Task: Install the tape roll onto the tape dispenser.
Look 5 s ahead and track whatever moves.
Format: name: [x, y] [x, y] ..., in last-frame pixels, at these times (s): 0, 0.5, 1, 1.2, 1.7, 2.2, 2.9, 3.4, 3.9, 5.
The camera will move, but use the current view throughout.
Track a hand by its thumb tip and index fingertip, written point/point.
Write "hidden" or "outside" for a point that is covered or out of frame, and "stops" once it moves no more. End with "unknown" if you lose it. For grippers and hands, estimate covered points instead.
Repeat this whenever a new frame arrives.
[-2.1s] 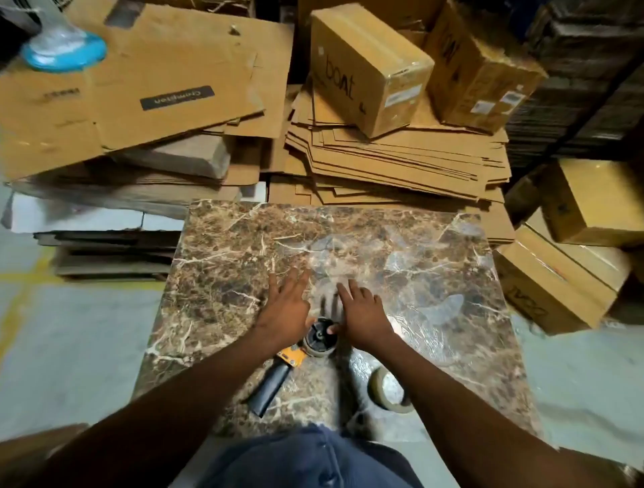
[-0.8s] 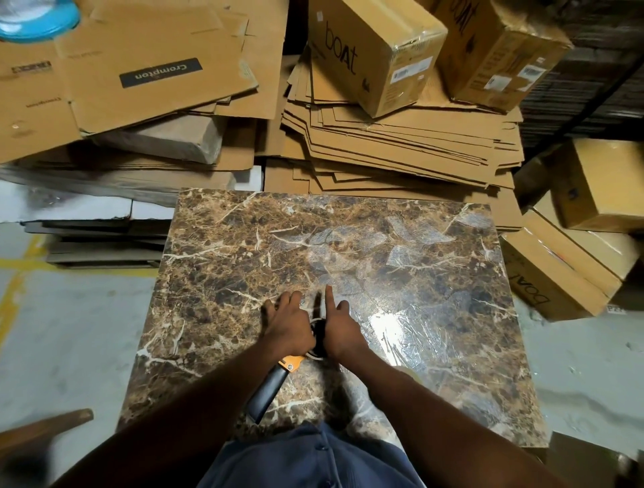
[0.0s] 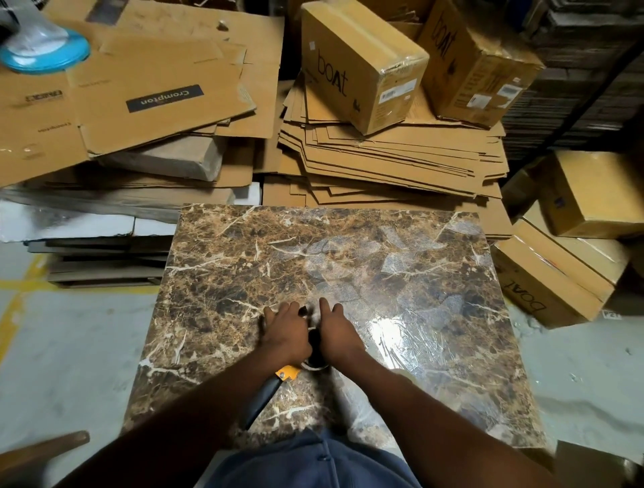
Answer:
orange tape dispenser with black handle: [289, 370] [290, 370] [287, 352] [287, 352] [287, 352] [287, 352] [290, 367] stops
empty brown tape core: [317, 349] [322, 349] [369, 335] [374, 340] [382, 339] stops
roll of clear yellowish tape: [388, 396] [388, 396] [388, 396] [388, 396] [389, 394] [377, 381] [320, 344] [317, 343] [317, 347] [319, 350]
left hand: [305, 342]/[300, 333] [312, 335]/[304, 325] [370, 320]/[360, 316] [379, 328]/[363, 327] [391, 378]/[367, 375] [372, 371]/[367, 361] [312, 333]/[305, 326] [307, 334]/[300, 327] [307, 366]/[316, 318] [304, 364]/[313, 323]
right hand: [316, 341]/[321, 302] [326, 331]/[331, 291] [371, 317]/[388, 281] [379, 327]/[400, 291] [405, 386]/[417, 353] [399, 378]/[400, 356] [337, 335]/[336, 326] [334, 333]/[329, 323] [325, 365]/[320, 317] [330, 368]/[322, 322]

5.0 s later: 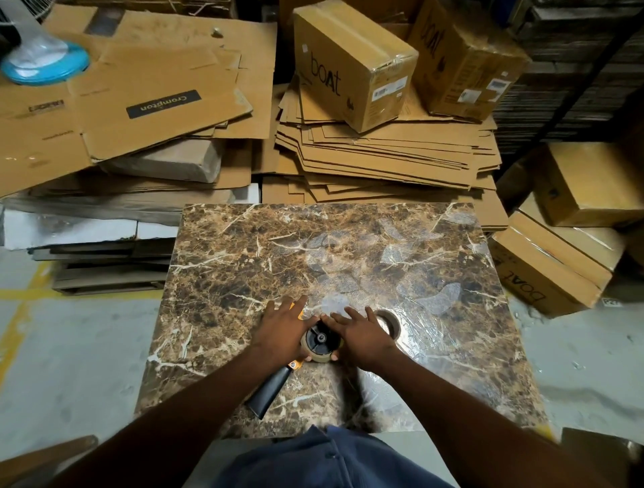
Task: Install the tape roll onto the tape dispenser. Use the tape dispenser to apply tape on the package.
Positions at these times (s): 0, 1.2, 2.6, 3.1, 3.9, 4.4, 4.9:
orange tape dispenser with black handle: [295, 360] [297, 348] [297, 353] [291, 353] [289, 350] stops
left hand: [308, 352]/[316, 313] [317, 364]/[301, 353] [288, 335]/[275, 331] [280, 332]/[279, 340] [256, 303]/[259, 301] [262, 300]/[265, 298] [269, 297]/[272, 294]
right hand: [333, 355]/[324, 311] [353, 356]/[351, 346] [316, 334]/[300, 311] [314, 328]/[299, 308] [297, 337]/[299, 310] [272, 334]/[280, 318] [280, 336]/[288, 340]

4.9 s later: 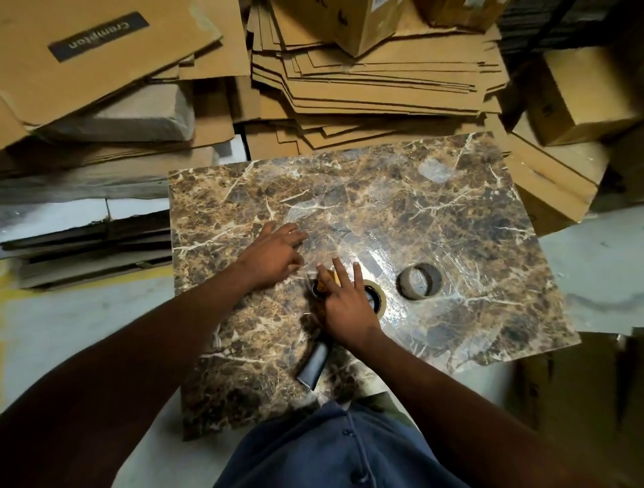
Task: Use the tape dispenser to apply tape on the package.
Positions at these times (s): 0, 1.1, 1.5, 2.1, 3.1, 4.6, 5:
orange tape dispenser with black handle: [324, 320] [329, 317] [330, 318] [341, 318] [323, 321] [298, 259] [298, 260]
roll of clear yellowish tape: [366, 300] [366, 302] [364, 302] [363, 290] [326, 303] [285, 239] [283, 242]
left hand: [300, 268]/[302, 264] [302, 259]/[297, 259] [321, 262]/[312, 278] [311, 264]/[315, 290] [295, 297]/[295, 302] [263, 221]/[265, 172] [269, 222]/[266, 170]
right hand: [324, 309]/[333, 310] [329, 330]/[346, 317] [303, 344]/[308, 353] [324, 347]/[327, 352] [345, 351]/[352, 350] [303, 279]/[315, 282] [305, 282]/[317, 287]

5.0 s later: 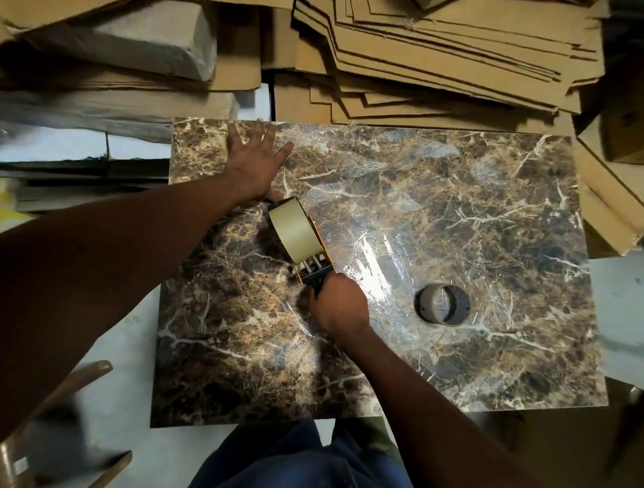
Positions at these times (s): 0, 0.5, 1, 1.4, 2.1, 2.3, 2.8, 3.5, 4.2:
orange tape dispenser with black handle: [308, 256] [331, 299] [348, 333] [350, 333] [353, 339] [349, 330] [365, 372] [370, 342] [343, 305]
roll of clear yellowish tape: [295, 230] [319, 276] [340, 313] [339, 311] [339, 310] [331, 299] [347, 341] [365, 293] [337, 266]
left hand: [283, 200]/[289, 136] [295, 212]/[288, 142] [282, 212]/[294, 195] [327, 265]/[280, 250] [328, 278]/[285, 229] [318, 266]/[284, 221] [327, 275]/[283, 219] [353, 255]/[351, 257] [321, 254]/[302, 273]
right hand: [312, 282]/[324, 290] [332, 327]/[346, 335] [354, 365]/[362, 369] [356, 365]/[363, 366] [369, 375]/[371, 375] [370, 362]/[370, 358] [387, 407]/[396, 393] [393, 369]/[410, 380] [363, 326]/[369, 301]

